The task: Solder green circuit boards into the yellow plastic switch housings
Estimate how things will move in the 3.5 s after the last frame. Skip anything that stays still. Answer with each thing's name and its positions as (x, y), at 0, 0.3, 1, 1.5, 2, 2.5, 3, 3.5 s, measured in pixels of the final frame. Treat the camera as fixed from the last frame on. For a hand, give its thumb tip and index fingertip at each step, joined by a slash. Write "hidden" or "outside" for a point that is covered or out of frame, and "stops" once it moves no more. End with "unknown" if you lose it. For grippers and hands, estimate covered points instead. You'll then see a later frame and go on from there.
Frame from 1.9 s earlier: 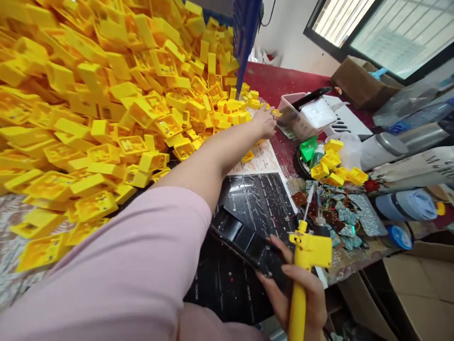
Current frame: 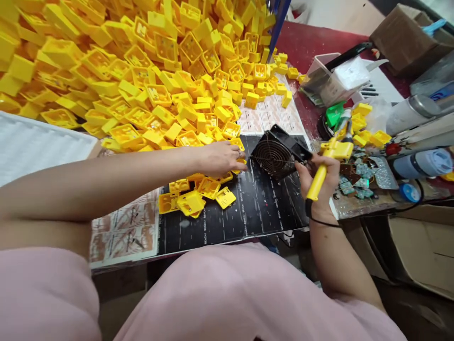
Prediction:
yellow soldering gun: (336, 152) (296, 127) (241, 184) (249, 193) (243, 196) (245, 194) (238, 197) (239, 194)
black square fan: (279, 154) (247, 143) stops
yellow switch housing: hidden hidden hidden (195, 198) (196, 228) (206, 234) (208, 225) (220, 217)
left hand: (227, 169)/(242, 172) (197, 175)/(216, 164) (168, 192)/(183, 175) (198, 207)/(200, 191) (196, 239)/(195, 215) (198, 240)/(209, 233) (203, 235)/(202, 216) (202, 224)/(196, 219)
right hand: (294, 164)/(310, 163) (270, 145)/(278, 142) (220, 209)/(224, 199) (232, 215)/(231, 210) (228, 229)/(226, 219) (228, 231)/(225, 218) (223, 237)/(222, 221) (220, 229)/(216, 220)

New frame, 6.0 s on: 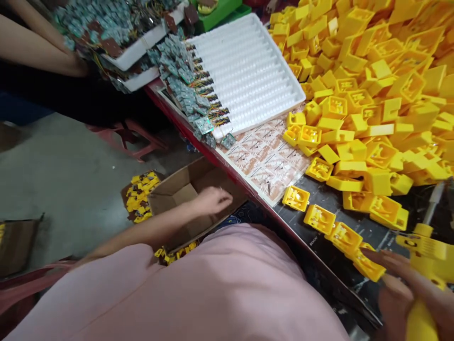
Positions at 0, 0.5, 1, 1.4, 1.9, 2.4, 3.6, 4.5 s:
yellow soldering gun: hidden hidden outside (438, 279) (350, 245) (336, 241) (360, 247) (367, 249)
green circuit board with wires: (227, 141) (225, 113) hidden hidden hidden hidden hidden hidden
left hand: (233, 189)/(230, 184) (233, 93)/(230, 103) (282, 182)/(283, 187) (282, 187)/(283, 191) (275, 192)/(275, 196) (280, 192)/(275, 193) (283, 193)/(277, 194) (292, 187)/(287, 190)

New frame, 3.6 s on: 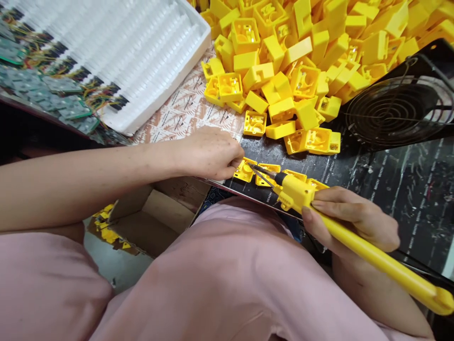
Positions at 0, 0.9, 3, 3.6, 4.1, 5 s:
yellow soldering gun: (296, 193) (303, 191) (334, 166) (355, 175) (331, 207) (321, 207)
left hand: (228, 165)/(224, 169) (232, 156)/(232, 160) (35, 16)/(43, 40) (247, 164)/(245, 169) (252, 167)/(247, 171) (253, 167)/(248, 171)
right hand: (303, 207)/(316, 214) (307, 201)/(334, 187) (300, 187)/(297, 176) (303, 208)/(313, 183) (336, 217)/(359, 201) (333, 226)/(334, 230)

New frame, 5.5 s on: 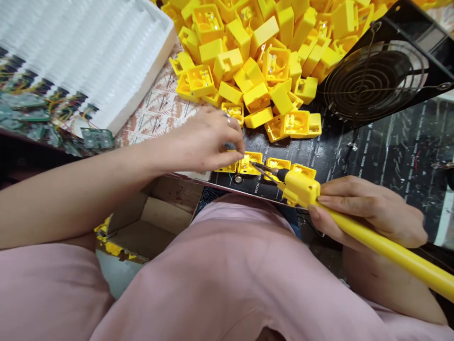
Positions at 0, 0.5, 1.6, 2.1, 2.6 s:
yellow soldering gun: (301, 189) (313, 181) (333, 183) (332, 160) (287, 152)
yellow switch housing: (227, 166) (227, 166) hidden (232, 157) hidden
yellow switch housing: (277, 169) (277, 169) (277, 169) (277, 169) (257, 169)
left hand: (236, 157)/(235, 161) (234, 152)/(235, 158) (242, 150)/(234, 157) (240, 177)/(248, 154) (202, 165)/(202, 143)
right hand: (310, 205)/(316, 204) (309, 195)/(347, 171) (321, 207)/(337, 195) (283, 187)/(290, 176) (256, 182)/(259, 171)

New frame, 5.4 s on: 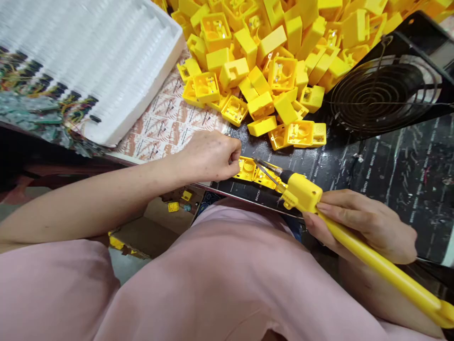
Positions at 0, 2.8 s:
yellow soldering gun: (301, 193) (327, 186)
left hand: (229, 162)/(229, 163) (129, 79)/(131, 91)
right hand: (303, 212)/(310, 212) (320, 194)/(360, 184)

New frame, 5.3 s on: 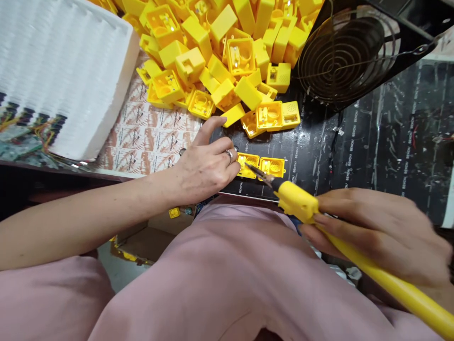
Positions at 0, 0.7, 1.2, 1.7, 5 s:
yellow soldering gun: (297, 202) (296, 195) (295, 190) (337, 148) (289, 140)
yellow switch housing: (272, 169) (272, 169) (272, 169) (272, 169) (257, 163)
left hand: (235, 158)/(227, 172) (237, 152)/(234, 159) (237, 152)/(232, 159) (236, 151)/(232, 156) unknown

